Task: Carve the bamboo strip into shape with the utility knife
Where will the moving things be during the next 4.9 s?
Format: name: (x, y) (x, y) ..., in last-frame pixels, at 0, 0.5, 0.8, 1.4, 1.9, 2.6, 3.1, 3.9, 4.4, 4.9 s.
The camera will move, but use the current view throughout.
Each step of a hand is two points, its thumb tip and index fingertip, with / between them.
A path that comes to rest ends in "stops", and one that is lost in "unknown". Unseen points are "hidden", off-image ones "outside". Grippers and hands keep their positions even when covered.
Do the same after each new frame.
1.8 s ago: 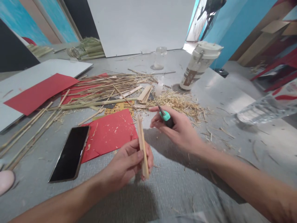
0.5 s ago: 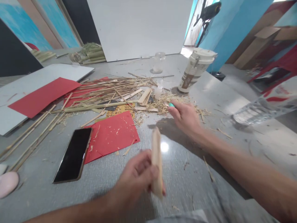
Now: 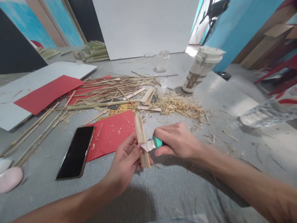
pointed flat bamboo strip: (142, 139) (145, 144) (141, 140) (153, 155) (141, 142) (189, 199) (140, 140) (144, 138) stops
green and black utility knife: (157, 142) (177, 110) (157, 144) (185, 98) (158, 151) (177, 100) (158, 144) (163, 130) (159, 139) (164, 130)
left hand: (146, 141)/(147, 142) (150, 150)/(149, 155) (147, 144)/(146, 147) (156, 160)/(153, 168) (146, 144)/(146, 149) (168, 185)/(161, 193) (139, 140)/(143, 149) (150, 142)/(146, 142) (150, 149)/(149, 151) (147, 144)/(145, 149)
right hand: (154, 159)/(162, 145) (172, 113)/(180, 117) (156, 161)/(161, 146) (179, 98)/(184, 109) (157, 170)/(160, 150) (170, 106)/(179, 114) (156, 162)/(162, 145) (159, 140)/(168, 133) (155, 151)/(164, 138) (161, 142)/(169, 133)

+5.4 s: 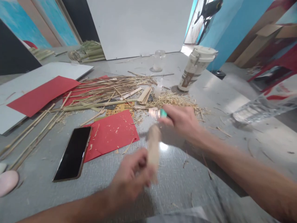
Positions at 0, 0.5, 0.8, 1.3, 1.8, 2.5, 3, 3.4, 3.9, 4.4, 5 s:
pointed flat bamboo strip: (153, 152) (141, 138) (170, 175) (146, 143) (147, 144) (149, 153) (144, 148) (140, 144) (159, 175) (135, 139) (144, 148)
green and black utility knife: (163, 113) (157, 131) (175, 96) (166, 117) (165, 120) (163, 124) (162, 124) (156, 137) (171, 101) (151, 139) (173, 104)
left hand: (158, 168)/(154, 175) (145, 144)/(144, 149) (162, 173)/(156, 182) (152, 153)/(147, 159) (153, 155)/(148, 160) (149, 153)/(156, 164) (143, 143)/(148, 156) (139, 139)/(145, 150) (150, 159)/(153, 177) (135, 134)/(140, 149) (143, 142)/(146, 162)
right hand: (159, 119)/(169, 119) (151, 144)/(161, 135) (167, 102)/(178, 110) (153, 121)/(155, 128) (152, 128)/(156, 132) (150, 132)/(156, 137) (152, 131)/(161, 133) (152, 146)/(160, 141) (164, 106)/(172, 113) (145, 148)/(154, 142) (165, 106)/(173, 114)

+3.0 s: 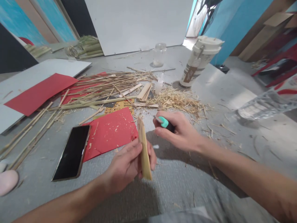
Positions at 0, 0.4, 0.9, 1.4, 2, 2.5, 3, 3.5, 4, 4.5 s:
pointed flat bamboo strip: (144, 148) (140, 143) (160, 176) (135, 138) (144, 148) (136, 141) (136, 143) (132, 139) stops
green and black utility knife: (163, 122) (157, 136) (173, 97) (151, 138) (175, 100) (150, 137) (150, 133) (149, 136) (150, 132) (159, 116)
left hand: (143, 142)/(148, 156) (139, 138)/(146, 149) (151, 160)/(153, 178) (135, 133)/(140, 149) (143, 142)/(146, 163) (143, 142)/(139, 157) (146, 146)/(137, 165) (140, 138)/(135, 155) stops
right hand: (153, 130)/(162, 132) (153, 146)/(161, 140) (166, 103)/(174, 110) (145, 148)/(155, 141) (166, 103)/(175, 111) (142, 148)/(152, 141) (145, 134)/(156, 130) (142, 145)/(154, 139) (142, 143)/(153, 136) (154, 121)/(162, 122)

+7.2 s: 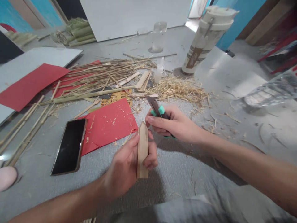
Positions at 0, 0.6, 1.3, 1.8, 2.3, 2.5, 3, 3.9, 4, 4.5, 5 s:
pointed flat bamboo strip: (143, 150) (141, 148) (139, 149) (138, 148) (138, 148) (138, 148) (138, 149) (140, 150) (140, 150) (138, 145) (131, 127)
green and black utility knife: (159, 112) (158, 112) (158, 111) (158, 111) (157, 111) (157, 111) (157, 111) (155, 116) (155, 116) (157, 115) (150, 128)
left hand: (139, 132)/(151, 143) (138, 131)/(150, 140) (137, 132)/(145, 145) (138, 132)/(144, 144) (137, 133)/(143, 144) (137, 133)/(144, 144) (136, 132)/(143, 143) (136, 132)/(145, 145) (137, 132)/(145, 146) (136, 128)/(150, 140) (132, 126)/(139, 132)
right hand: (144, 122)/(152, 131) (142, 122)/(150, 131) (144, 118)/(151, 127) (144, 117)/(150, 127) (143, 118)/(151, 127) (143, 118)/(151, 127) (143, 124)/(150, 128) (142, 133)/(145, 131) (142, 133)/(145, 131) (145, 123)/(156, 130) (146, 134)/(155, 133)

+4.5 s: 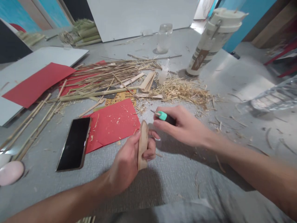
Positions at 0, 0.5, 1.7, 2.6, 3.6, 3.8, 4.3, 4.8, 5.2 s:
pointed flat bamboo strip: (142, 146) (137, 127) (135, 130) (134, 127) (132, 129) (134, 127) (134, 126) (131, 129) (133, 129)
green and black utility knife: (162, 116) (155, 129) (152, 131) (150, 127) stops
left hand: (141, 128)/(155, 141) (138, 126)/(144, 132) (144, 130)/(146, 127) (142, 124)/(143, 137) (141, 122)/(137, 139) (142, 124)/(142, 134) (142, 128)/(142, 130) (141, 122)/(138, 137) (142, 125)/(140, 133)
right hand: (151, 123)/(161, 131) (151, 135)/(159, 134) (147, 137)/(156, 135) (146, 133)/(156, 132) (145, 131)/(157, 131) (146, 133)/(157, 132) stops

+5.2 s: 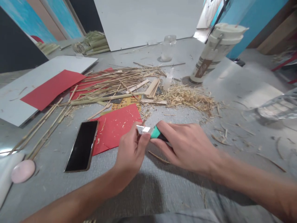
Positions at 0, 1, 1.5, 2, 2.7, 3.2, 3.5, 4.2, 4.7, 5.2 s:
pointed flat bamboo strip: (139, 134) (138, 133) (141, 134) (144, 146) (144, 139) (143, 135) (141, 137) (138, 135) stops
green and black utility knife: (155, 132) (155, 131) (174, 103) (171, 106) (166, 116) (160, 130) (159, 134) stops
left hand: (148, 130)/(145, 138) (149, 129)/(143, 138) (153, 127)/(144, 143) (154, 134)/(149, 145) (144, 124)/(150, 134) (150, 134)/(148, 138) (162, 148)/(149, 140) (157, 134)/(144, 143) (159, 137)/(143, 143) (157, 136)/(143, 146)
right hand: (151, 138)/(162, 138) (152, 138)/(161, 137) (166, 110)/(175, 114) (166, 109)/(179, 117) (161, 121)/(173, 125) (156, 138)/(166, 136) (156, 142)/(166, 140) stops

